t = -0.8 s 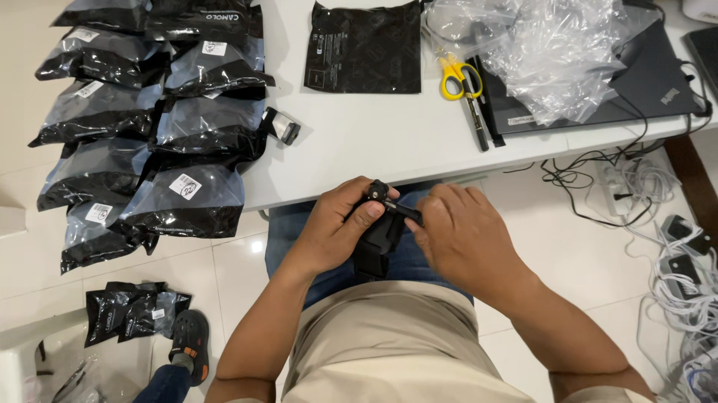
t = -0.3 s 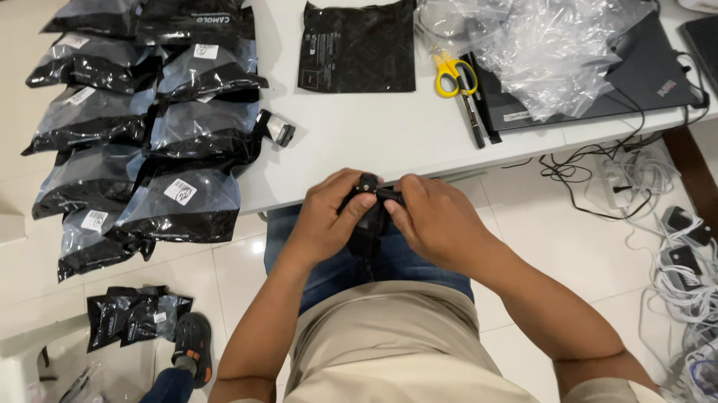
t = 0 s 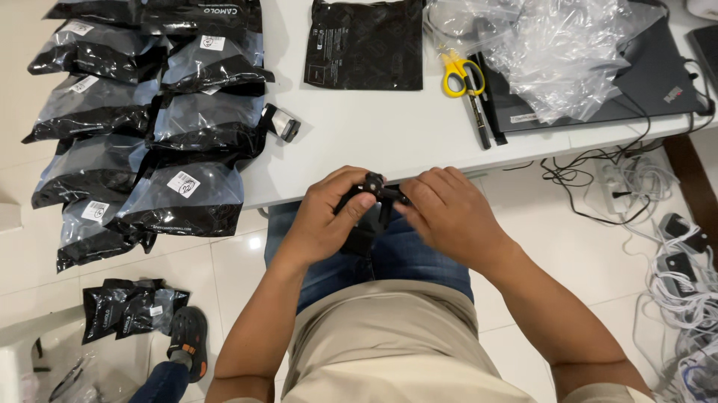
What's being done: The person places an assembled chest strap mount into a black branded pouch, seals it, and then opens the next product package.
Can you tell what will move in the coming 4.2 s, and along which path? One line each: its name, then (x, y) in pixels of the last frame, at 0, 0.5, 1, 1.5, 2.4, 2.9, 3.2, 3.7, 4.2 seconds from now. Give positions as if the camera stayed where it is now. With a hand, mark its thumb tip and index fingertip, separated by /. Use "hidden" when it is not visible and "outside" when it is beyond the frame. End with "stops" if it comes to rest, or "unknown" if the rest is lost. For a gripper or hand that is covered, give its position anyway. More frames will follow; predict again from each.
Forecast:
black chest strap mount with thumbscrew: (369, 214) (369, 208) (366, 190) (359, 199) (367, 204) (364, 203) stops
left hand: (370, 191)/(381, 184) (365, 183)/(375, 178) (358, 163)/(369, 157) (355, 164)/(371, 160) (370, 181)/(373, 170) (361, 177)/(374, 171) (358, 174)/(371, 172) (362, 176)/(374, 174) (358, 171)/(370, 168)
right hand: (396, 202)/(404, 191) (407, 176)/(402, 206) (386, 166)/(385, 155) (390, 175)/(389, 159) (399, 166)/(400, 208) (398, 167)/(399, 203) (386, 192)/(398, 177) (382, 194)/(388, 177) (386, 191)/(396, 173)

